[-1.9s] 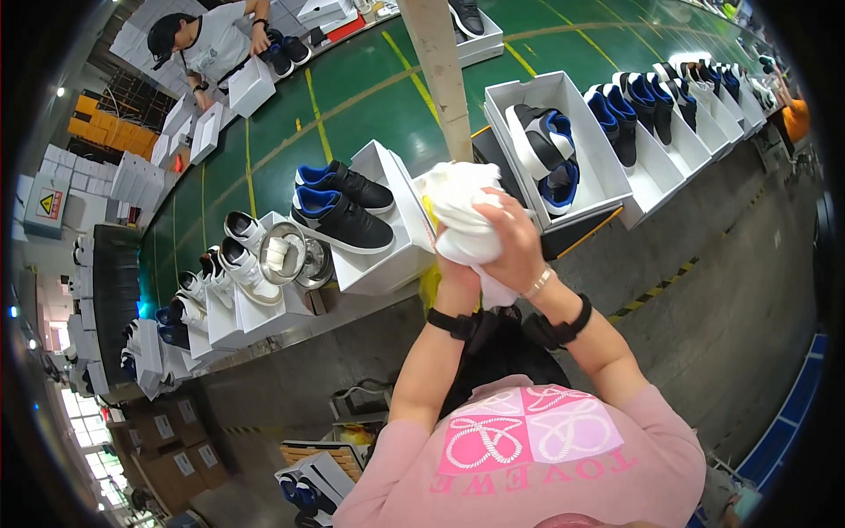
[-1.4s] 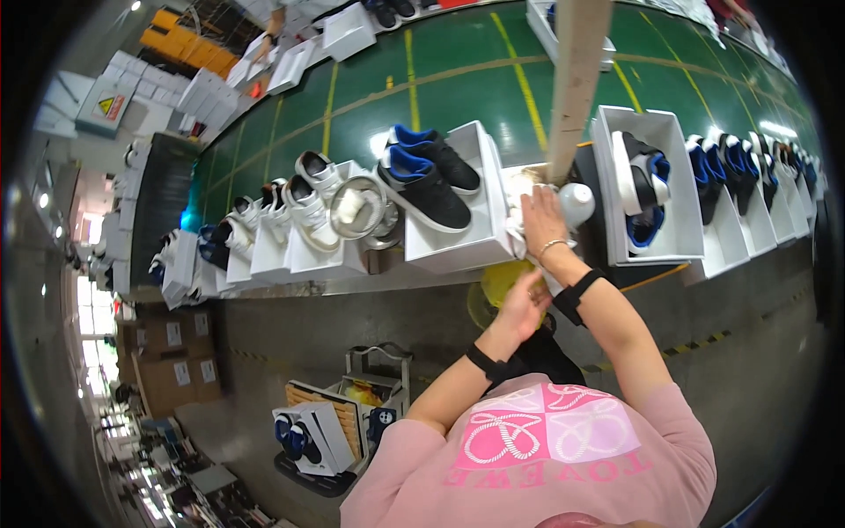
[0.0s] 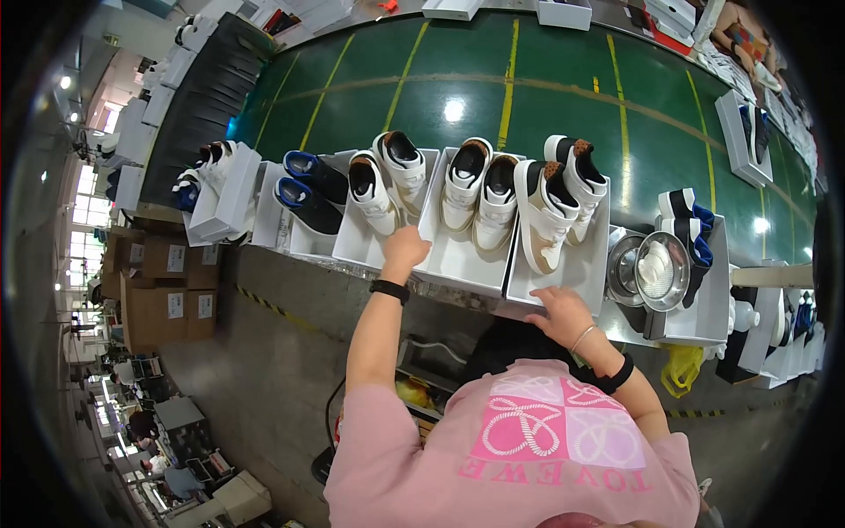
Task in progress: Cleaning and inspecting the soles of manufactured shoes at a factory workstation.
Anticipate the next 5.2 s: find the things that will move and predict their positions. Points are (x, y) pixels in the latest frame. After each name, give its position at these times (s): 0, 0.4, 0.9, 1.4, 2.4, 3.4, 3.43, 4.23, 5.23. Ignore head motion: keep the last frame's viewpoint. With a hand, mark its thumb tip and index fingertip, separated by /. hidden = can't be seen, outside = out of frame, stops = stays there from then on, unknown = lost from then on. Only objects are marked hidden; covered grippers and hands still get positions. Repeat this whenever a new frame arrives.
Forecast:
white shoebox with white leopard-heel sneakers: (383, 211) (384, 215) (373, 238) (364, 278) (391, 266) (391, 266) (391, 266) (376, 250) (336, 170)
white shoebox with white and beige leopard-heel sneakers: (475, 222) (475, 223) (460, 256) (448, 291) (449, 274) (493, 276) (492, 276) (464, 274) (412, 240)
white shoebox with black and blue sneakers: (312, 205) (312, 205) (312, 205) (312, 205) (312, 205) (307, 216) (304, 216) (279, 198) (279, 198)
left hand: (428, 243)/(415, 237) (426, 244)/(418, 242) (411, 278)/(403, 279) (400, 316)/(394, 322) (346, 294)/(338, 289) (292, 264)/(291, 258) (291, 263)/(289, 258) (332, 287)/(355, 284) (476, 295)/(483, 289)
right hand: (530, 316)/(535, 295) (537, 311)/(538, 293) (539, 311)/(543, 294) (545, 307)/(542, 293) (497, 321)/(495, 321) (515, 324)/(525, 317) (513, 322)/(523, 314) (495, 318)/(500, 303) (594, 324)/(598, 314)

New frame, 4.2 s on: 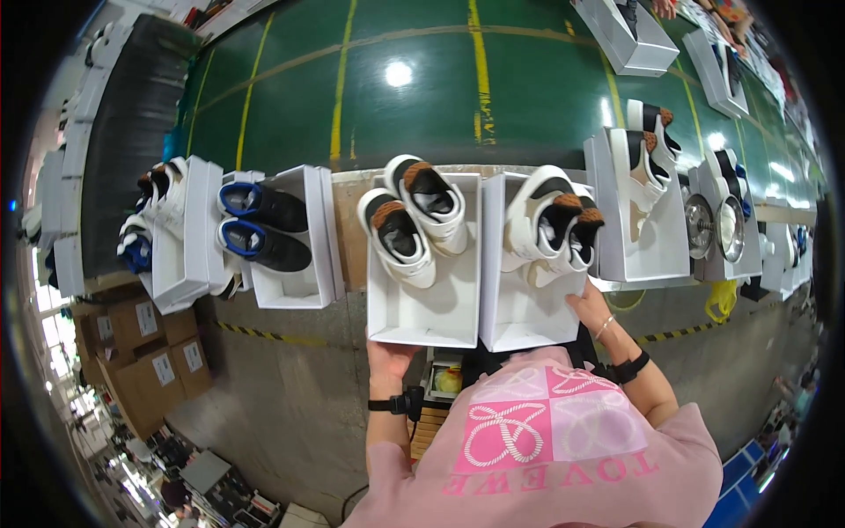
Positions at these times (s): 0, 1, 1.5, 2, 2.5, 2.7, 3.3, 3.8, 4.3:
white shoebox with white leopard-heel sneakers: (422, 257) (383, 166) stops
white shoebox with white and beige leopard-heel sneakers: (536, 260) (487, 237) stops
white shoebox: (640, 224) (640, 224) (640, 224) (635, 207) (597, 70) (593, 3) stops
white and beige sneaker: (636, 178) (636, 178) (625, 199) (607, 180) (575, 53) (532, 49) (552, 50) (568, 103) (596, 205)
white and beige sneaker: (656, 139) (656, 139) (663, 162) (644, 144) (578, 7) (516, 10) (505, 41) (541, 59) (576, 168)
left hand: (371, 316)/(395, 303) (590, 289)/(588, 279) (646, 151)/(660, 138) (621, 122)/(623, 119) (560, 15)/(553, 4) (501, 25)/(484, 19) (502, 46)/(482, 53) (548, 85)/(531, 83) (568, 248)/(575, 216)
right hand: (567, 296)/(564, 278) (683, 285)/(687, 276) (652, 292)/(664, 268) (623, 268)/(624, 263) (629, 103)/(627, 88) (607, 114)/(609, 99) (543, 74)/(578, 53) (588, 122)/(597, 103) (675, 261)/(676, 248)

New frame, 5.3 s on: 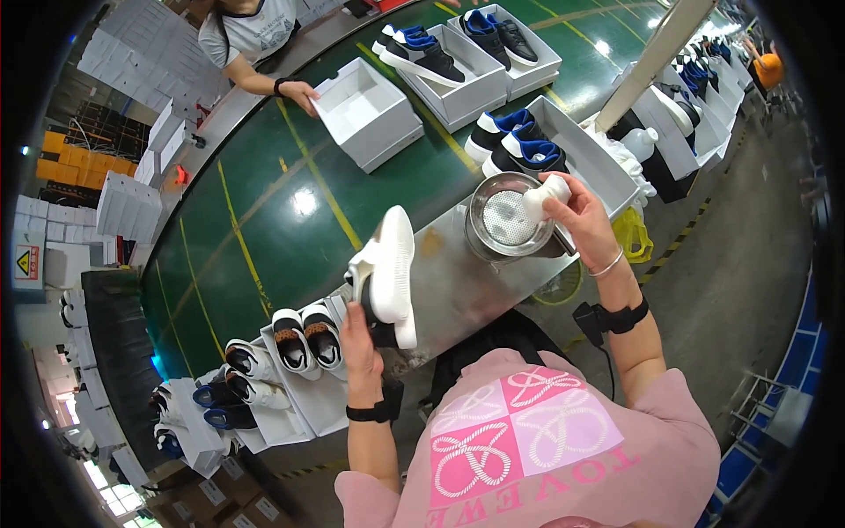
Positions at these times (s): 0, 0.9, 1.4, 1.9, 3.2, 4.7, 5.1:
white and beige sneaker: (391, 275) (383, 310) (386, 311) (386, 308) (384, 310) (395, 307) (404, 310)
white and beige sneaker: (362, 275) (438, 329) (441, 331) (440, 328) (437, 336) (442, 333) (447, 341)
small white cleaning wad: (545, 197) (531, 195) (521, 210) (518, 292) (435, 312) (429, 308) (433, 303)
left hand: (353, 301)/(368, 290) (371, 343)/(394, 324) (376, 343)/(393, 324) (377, 341)/(397, 322) stops
right hand: (544, 202)/(543, 177) (538, 211)/(523, 175) (514, 221)/(512, 197) (504, 298)/(513, 269) (428, 320)/(431, 301) (424, 323)/(423, 306) (427, 323)/(423, 304)

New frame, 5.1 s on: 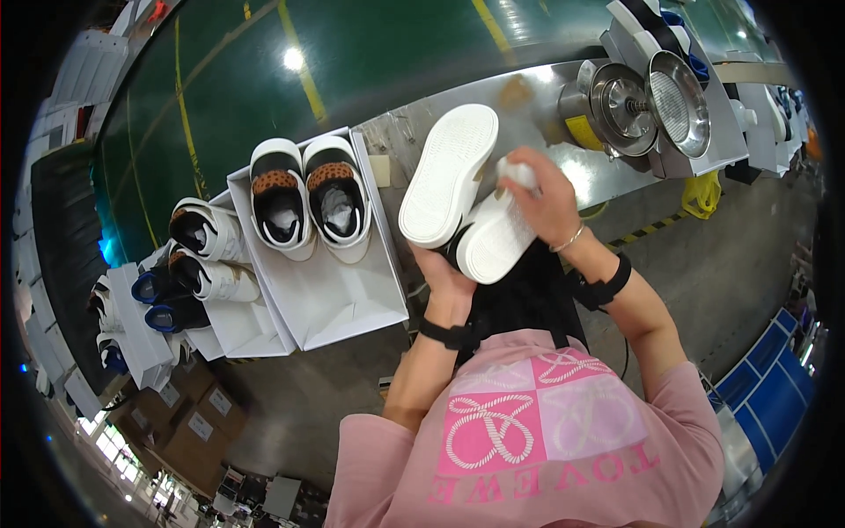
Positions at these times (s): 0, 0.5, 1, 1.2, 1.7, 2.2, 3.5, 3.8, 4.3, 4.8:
white and beige sneaker: (449, 176) (450, 209) (451, 219) (451, 219) (450, 224) (470, 212) (475, 203) (473, 204) (464, 209) (450, 211)
white and beige sneaker: (503, 231) (500, 256) (498, 261) (500, 260) (500, 259) (496, 265) (483, 265) (506, 245) (499, 258) (500, 257)
small white cleaning wad: (516, 174) (468, 228) (486, 209) (516, 151) (484, 126) (426, 200) (453, 252) (445, 270) (536, 154) (495, 132)
left hand: (410, 220)/(435, 195) (418, 255)/(437, 235) (414, 255)/(426, 241) (416, 256)/(428, 241) (417, 256)/(426, 244) (411, 252)/(430, 237) (413, 241)/(433, 227) (415, 244)/(431, 229) (413, 243)/(431, 232) (409, 243)/(423, 231)
right hand: (497, 200)/(504, 172) (461, 246)/(461, 227) (485, 207)/(492, 183) (502, 173)/(511, 153) (475, 136)/(483, 119) (431, 205)/(425, 185) (469, 256)/(455, 247) (468, 266)/(454, 260) (525, 159)/(531, 147) (484, 146)/(485, 129)

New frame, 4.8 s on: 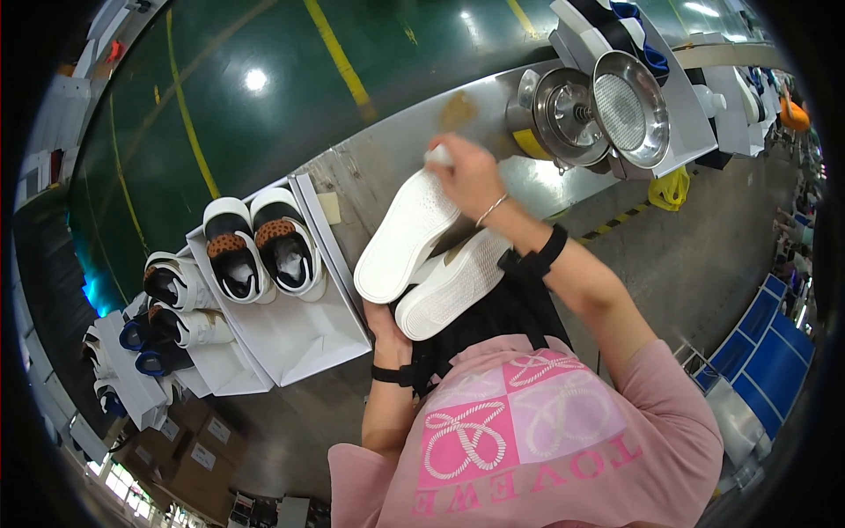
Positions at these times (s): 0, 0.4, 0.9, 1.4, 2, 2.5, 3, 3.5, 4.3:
white and beige sneaker: (407, 235) (407, 229) hidden outside outside stops
white and beige sneaker: (453, 284) (445, 287) outside outside outside outside outside stops
small white cleaning wad: (438, 157) (455, 150) (510, 214) hidden hidden hidden hidden hidden (680, 163)
pair of black and blue sneakers with white soles: hidden hidden outside outside outside outside outside outside (392, 120)
left hand: (367, 275)/(381, 260) (349, 273)/(373, 253) unknown
right hand: (429, 172)/(428, 155) (445, 158)/(449, 138) (506, 223)/(506, 201) (556, 211)/(556, 195) (556, 213)/(558, 201) (556, 209)/(559, 200) (561, 211)/(565, 203) (583, 201)/(587, 198) (666, 168)/(688, 152)

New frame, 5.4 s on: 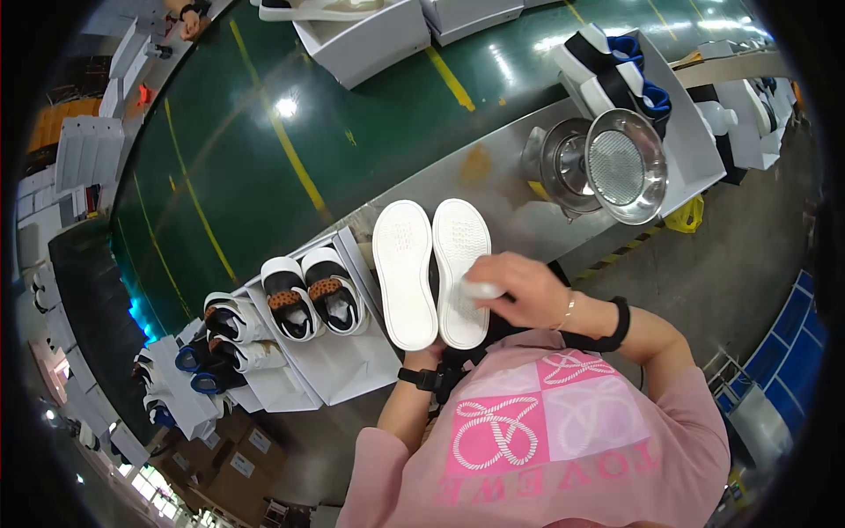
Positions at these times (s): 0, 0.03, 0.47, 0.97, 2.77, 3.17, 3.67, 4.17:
small white cleaning wad: (481, 289) (467, 297) (432, 254) (436, 254) (475, 265) (462, 261) (459, 307) (476, 335)
right hand: (482, 301)/(473, 277) (473, 304)/(463, 281) (435, 265)/(428, 246) (434, 259)/(427, 239) (474, 272)/(472, 251) (462, 270)/(456, 251) (465, 315)/(453, 304) (488, 338)/(473, 333)

